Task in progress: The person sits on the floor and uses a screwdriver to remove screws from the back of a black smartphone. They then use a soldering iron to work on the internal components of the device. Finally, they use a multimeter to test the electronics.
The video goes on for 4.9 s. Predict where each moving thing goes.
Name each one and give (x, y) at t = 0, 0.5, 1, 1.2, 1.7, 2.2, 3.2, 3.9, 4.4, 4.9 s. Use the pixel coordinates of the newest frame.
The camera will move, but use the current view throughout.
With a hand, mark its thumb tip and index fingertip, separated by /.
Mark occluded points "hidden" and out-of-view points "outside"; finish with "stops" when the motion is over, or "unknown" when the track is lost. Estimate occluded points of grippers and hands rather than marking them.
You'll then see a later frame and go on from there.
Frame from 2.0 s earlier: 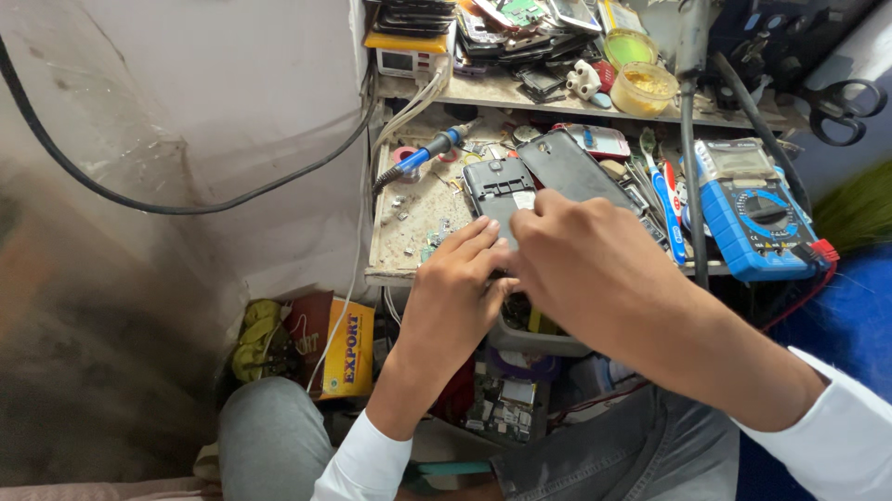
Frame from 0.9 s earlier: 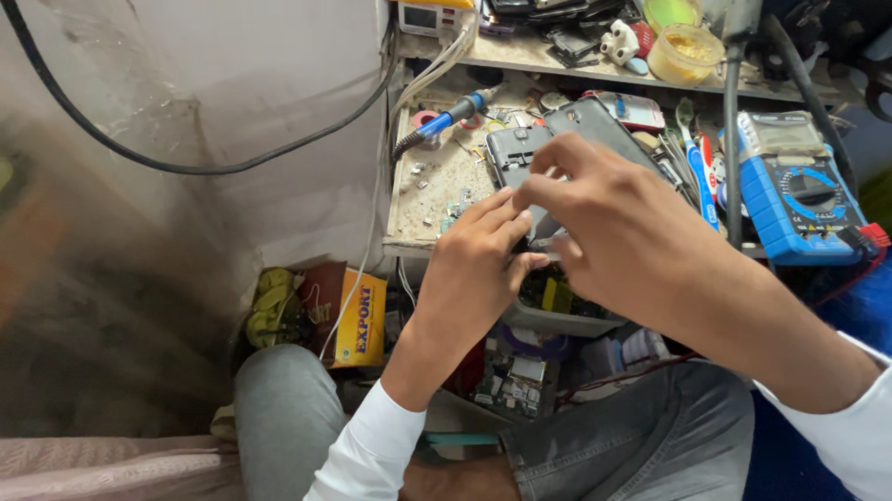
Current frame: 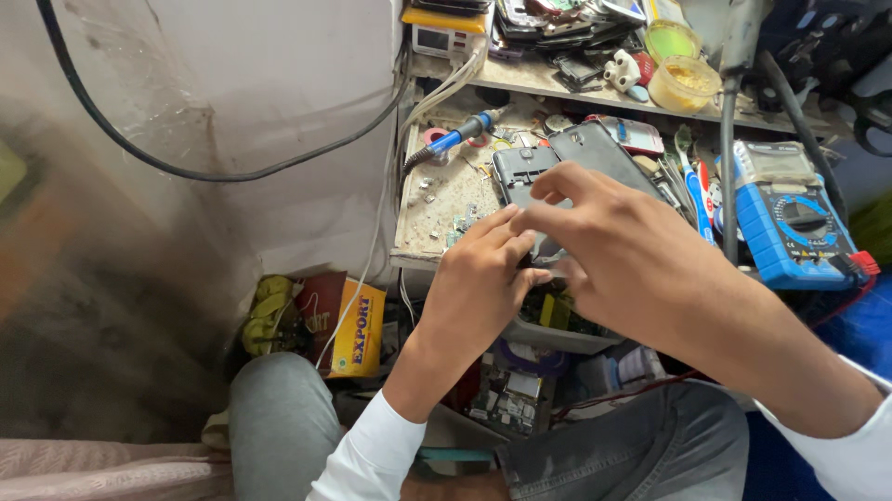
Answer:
black smartphone: (527, 186) (537, 203) (543, 206) (543, 204) (546, 204) (538, 204) (541, 205) (545, 200) (536, 196) (523, 214)
gray precision screwdriver: (548, 246) (586, 233) (719, 238) (677, 282) hidden hidden hidden (641, 173) (598, 239) (579, 327)
small black plastic phone end cover: hidden hidden (564, 256) (563, 253) (566, 254) (560, 254) (561, 254) (567, 250) (553, 243) (541, 259)
left hand: (537, 276)/(534, 239) (538, 277)/(531, 234) (542, 276)/(531, 230) (543, 273)/(533, 230) (542, 275)/(532, 228) (539, 275)/(528, 230) (541, 277)/(530, 232) (542, 274)/(533, 240) (550, 270)/(531, 241) (516, 269)/(514, 259)
right hand: (556, 270)/(517, 221) (563, 246)/(555, 232) (756, 221)/(727, 222) (701, 264)/(676, 249) (640, 171)/(630, 172) (606, 179)/(614, 180) (623, 172)/(645, 181) (625, 190)/(648, 148) (576, 238)/(597, 214) (582, 329)/(588, 305)

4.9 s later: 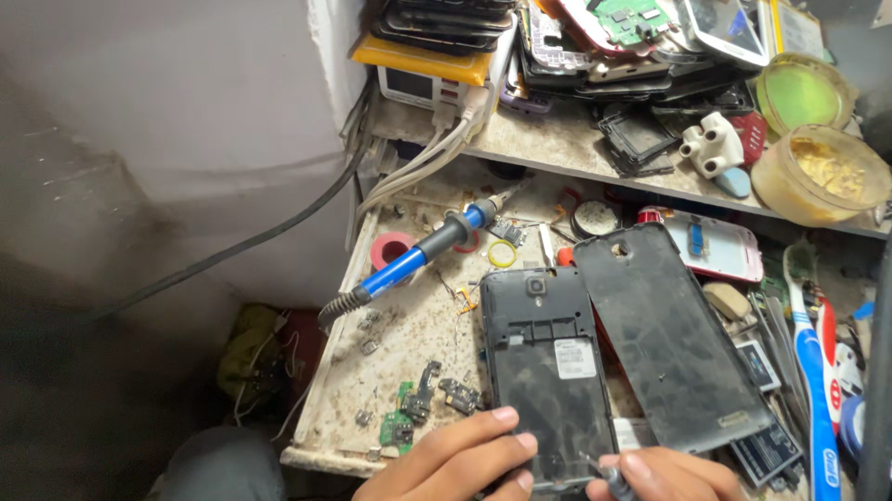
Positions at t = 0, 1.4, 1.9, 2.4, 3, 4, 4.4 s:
black smartphone: (546, 376) (562, 385) (537, 410) (526, 423) (553, 432) (547, 423) (547, 427)
gray precision screwdriver: (617, 483) (745, 455) (612, 323) (605, 256) (605, 253) (599, 230) (589, 238)
small black plastic phone end cover: (562, 477) (589, 495) outside outside outside stops
left hand: (519, 478)/(515, 472) outside/(534, 490) outside outside outside outside outside
right hand: (622, 482)/(636, 455) (729, 472)/(774, 423) (573, 331)/(573, 293) (535, 263)/(561, 251) (537, 268)/(564, 264) (569, 249)/(581, 218) (562, 256)/(571, 231)

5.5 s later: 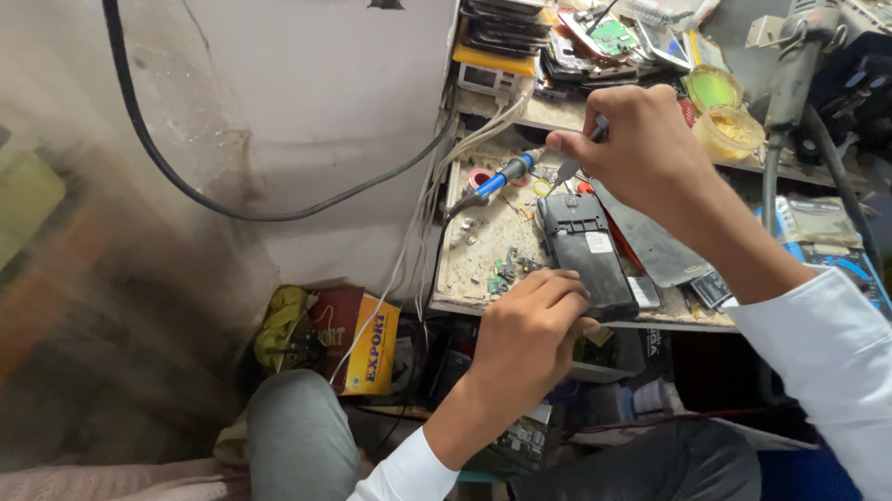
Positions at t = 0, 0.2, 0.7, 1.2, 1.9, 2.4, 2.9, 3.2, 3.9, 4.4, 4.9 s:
black smartphone: (587, 256) (587, 256) (587, 258) (584, 259) (588, 258) (597, 259) (590, 261) (599, 290) (594, 298) (569, 296) (611, 311)
gray precision screwdriver: (573, 163) (571, 166) (581, 168) (559, 172) (707, 211) (737, 264) (747, 275) stops
small black plastic phone end cover: (613, 310) (614, 311) (613, 312) (610, 312) (613, 316) (628, 318) (622, 320) (644, 352) (665, 356) (595, 287) (560, 300)
left hand: (589, 323)/(581, 308) (591, 322)/(583, 307) (589, 324)/(582, 306) (587, 324)/(580, 306) (595, 328)/(583, 314) (608, 333)/(595, 313) (583, 329)/(595, 315) (604, 359)/(624, 345) (641, 388)/(635, 366) (588, 327)/(569, 305) (543, 331)/(532, 310)
right hand: (550, 142)/(595, 142) (549, 144)/(590, 138) (571, 189)/(580, 162) (573, 177)/(536, 169) (708, 230)/(724, 214) (729, 264)/(747, 249) (777, 319)/(786, 315) (666, 347)/(653, 328) (630, 364)/(633, 319) (624, 368)/(631, 324) (698, 390)/(705, 344)

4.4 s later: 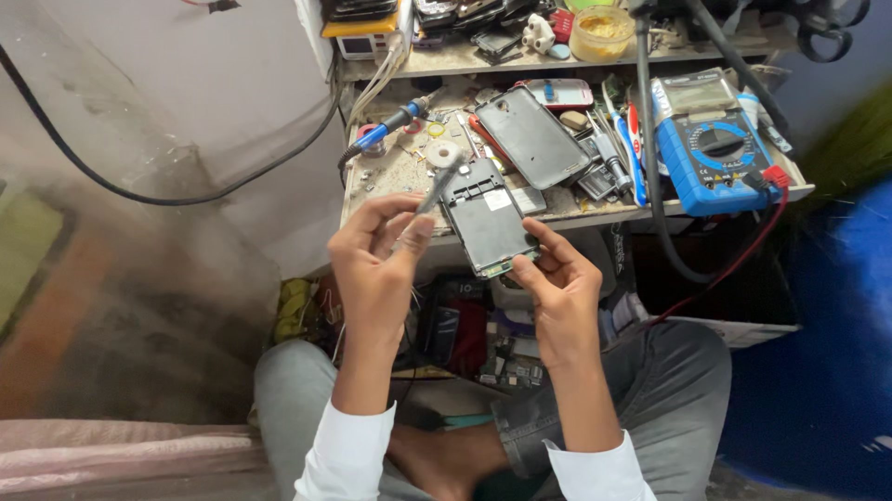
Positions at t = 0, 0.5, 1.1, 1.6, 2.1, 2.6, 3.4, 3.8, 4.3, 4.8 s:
black smartphone: (486, 217) (526, 222) (623, 227) (542, 229) (490, 201) (471, 173) (464, 169) stops
small black plastic phone end cover: (439, 186) (415, 204) (463, 183) (404, 192) (395, 190) stops
red multimeter probe with lead: hidden hidden hidden hidden hidden hidden (600, 347) (590, 330) (605, 339) (592, 345)
black multimeter probe with lead: hidden hidden hidden hidden hidden hidden (593, 354) (583, 338) (600, 348) (577, 358)
left hand: (432, 218)/(420, 206) (404, 232)/(384, 213) (453, 200)/(442, 184) (390, 205)/(378, 180) (440, 319)/(427, 303) (489, 340)/(481, 324) (503, 345)/(493, 322) (565, 355)/(548, 309) (578, 358)/(585, 342) (579, 362)/(586, 351)
right hand: (515, 261)/(524, 224) (583, 268)/(589, 227) (688, 285)/(691, 243) (584, 275)/(596, 237) (523, 250)/(536, 220) (483, 215)/(507, 189) (647, 296)/(652, 303) (660, 287)/(643, 295) (615, 312)/(617, 323) (758, 293)/(730, 287)

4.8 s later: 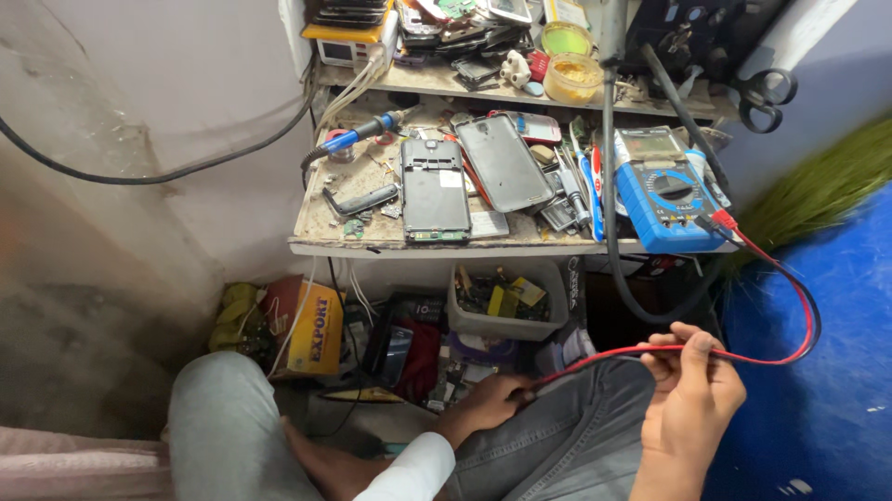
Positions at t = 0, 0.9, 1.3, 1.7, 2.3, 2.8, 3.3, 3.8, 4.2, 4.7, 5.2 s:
red multimeter probe with lead: (546, 379) (548, 351) (557, 409) (542, 379) (526, 375) (329, 264) (386, 232) stops
black multimeter probe with lead: (531, 391) (543, 393) (503, 444) (512, 462) (503, 460) (555, 275) (530, 248) (516, 251) stops
left hand: (532, 395)/(540, 385) (524, 405)/(554, 362) (514, 381)/(525, 354) (500, 374)/(510, 358) (531, 363)/(524, 349) (356, 272)/(358, 223) (426, 234)/(413, 223) (428, 241)/(416, 231) stops
right hand: (700, 335)/(676, 328) (524, 389)/(516, 366) (482, 440)/(478, 435) (490, 455)/(488, 443) (484, 453)/(484, 440) (538, 276)/(548, 261) (509, 242)/(504, 242) (498, 240)/(495, 242) stops

